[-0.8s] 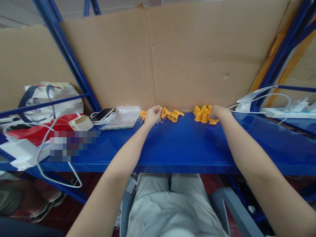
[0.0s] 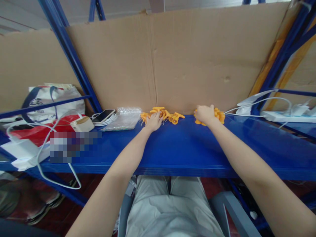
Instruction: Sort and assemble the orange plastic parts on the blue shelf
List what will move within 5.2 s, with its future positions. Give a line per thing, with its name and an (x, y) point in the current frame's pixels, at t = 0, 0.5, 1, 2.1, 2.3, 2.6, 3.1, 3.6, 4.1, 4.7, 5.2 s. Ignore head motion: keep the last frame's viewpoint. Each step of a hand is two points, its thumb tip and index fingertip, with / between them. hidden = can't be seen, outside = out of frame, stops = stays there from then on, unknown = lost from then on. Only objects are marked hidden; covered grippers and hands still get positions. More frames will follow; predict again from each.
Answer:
orange T-handle with metal screw: (179, 116) (179, 116) (187, 115) (170, 109) (169, 113) (170, 116) (170, 115) (170, 116) (170, 116) (169, 119) (169, 119)
orange plastic cap: (175, 121) (175, 121) (181, 120) (181, 113) stops
left hand: (161, 117)/(161, 111) (163, 120)/(161, 112) (163, 119)/(162, 113) (171, 118)/(175, 111) (171, 117)/(175, 114) (172, 118)/(173, 119) (174, 115)/(174, 117) (175, 117)/(174, 120) stops
right hand: (196, 112)/(196, 111) (176, 125)/(171, 119) (178, 120)/(178, 118) (183, 115)/(178, 107) (182, 115)/(176, 108) (176, 118)/(175, 114) (178, 114)/(174, 113) (179, 117)/(176, 115) (180, 114)/(177, 115) (180, 111)/(176, 113) (179, 115)/(175, 114)

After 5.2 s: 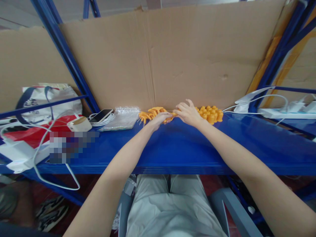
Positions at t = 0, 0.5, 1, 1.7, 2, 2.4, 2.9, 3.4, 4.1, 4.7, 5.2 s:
orange T-handle with metal screw: (167, 118) (160, 111) (162, 106) (159, 109) (159, 109) (159, 109) (159, 109) hidden hidden hidden hidden
orange plastic cap: (177, 114) (196, 102) (193, 107) (194, 115) (196, 117) (197, 118) (197, 118) hidden hidden hidden hidden
orange T-handle with metal screw: hidden (176, 114) (176, 114) (176, 114) (176, 114) (176, 114) (180, 114) (182, 115) (170, 106) (165, 111) (167, 115)
orange plastic cap: hidden (170, 118) (170, 118) (170, 118) (170, 118) (171, 118) (179, 119) (182, 120) (181, 110) (177, 113) (176, 117)
left hand: (175, 114)/(171, 119) (164, 110)/(164, 111) (162, 110)/(164, 107) (163, 115)/(164, 112) (164, 118)/(165, 115) (163, 119)/(165, 118) (164, 122)/(165, 124) (168, 124)/(169, 120) (168, 116)/(172, 107) (168, 115)/(172, 113) (171, 117)/(171, 119)
right hand: (177, 113)/(173, 113) (193, 103)/(194, 101) (191, 107)/(191, 104) (194, 113)/(192, 111) (191, 113)/(189, 111) (174, 121)/(170, 119) (178, 119)/(178, 119) (178, 121)/(178, 118) (182, 112)/(179, 104) (177, 115)/(172, 110) (174, 118)/(172, 115)

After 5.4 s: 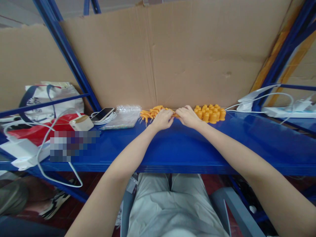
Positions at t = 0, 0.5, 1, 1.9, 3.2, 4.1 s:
orange plastic cap: (178, 115) (178, 116) (177, 116) (177, 116) (196, 119) (197, 119)
left hand: (172, 117)/(172, 119) (171, 119)/(173, 119) (171, 119)/(173, 118) (171, 119)/(173, 118) (170, 117)/(172, 115) (166, 120)/(171, 116)
right hand: (175, 116)/(174, 115) (175, 118)/(174, 116) (175, 118)/(173, 115) (176, 119)/(173, 115) (194, 117)/(195, 115) (196, 106)/(198, 108)

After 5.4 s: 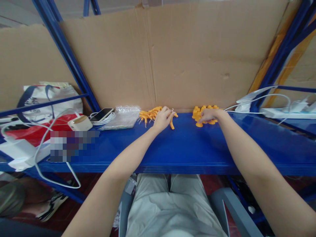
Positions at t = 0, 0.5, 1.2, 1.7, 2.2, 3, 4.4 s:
orange T-handle with metal screw: (172, 122) (171, 126) (170, 123) (161, 113) (162, 115) (169, 117) (170, 117)
orange plastic cap: (199, 124) (202, 123) (200, 121) (188, 117) (184, 118) (180, 117) (181, 116)
left hand: (173, 112)/(173, 115) (173, 114)/(170, 120) (174, 120)/(170, 122) (163, 114)/(166, 115) (163, 118)/(165, 117) (167, 118)/(169, 120) (169, 119)/(169, 119)
right hand: (197, 122)/(202, 123) (200, 123)/(205, 124) (198, 121)/(200, 122) (188, 119)/(187, 117) (185, 121)/(184, 120) (179, 119)/(174, 115) (182, 115)/(181, 114)

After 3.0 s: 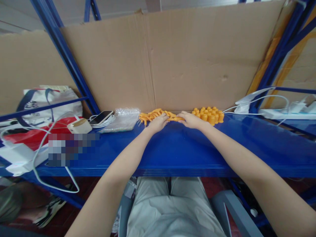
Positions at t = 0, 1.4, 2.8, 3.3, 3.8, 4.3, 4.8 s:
right hand: (178, 120)/(174, 117) (181, 117)/(180, 116) (182, 118)/(183, 115) (181, 116)/(182, 119) (181, 113)/(183, 121) (180, 118)/(181, 118) (180, 117)/(180, 119)

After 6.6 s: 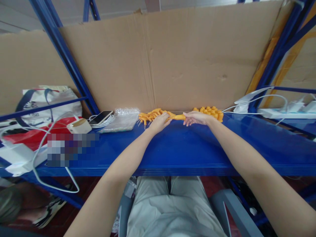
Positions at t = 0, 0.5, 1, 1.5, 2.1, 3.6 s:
orange T-handle with metal screw: (171, 117) (171, 117) (170, 117) (172, 118) (180, 101) hidden
orange plastic cap: (181, 117) (180, 116) (180, 118) (179, 119) (185, 107) hidden
left hand: (171, 119)/(170, 120) (171, 119)/(170, 120) (171, 119)/(170, 119) (171, 121)/(171, 121) (169, 115)/(170, 109) (168, 117)/(170, 115)
right hand: (180, 113)/(183, 120) (180, 116)/(181, 118) (179, 115)/(180, 119) (175, 120)/(173, 119) (181, 109)/(183, 110) unknown

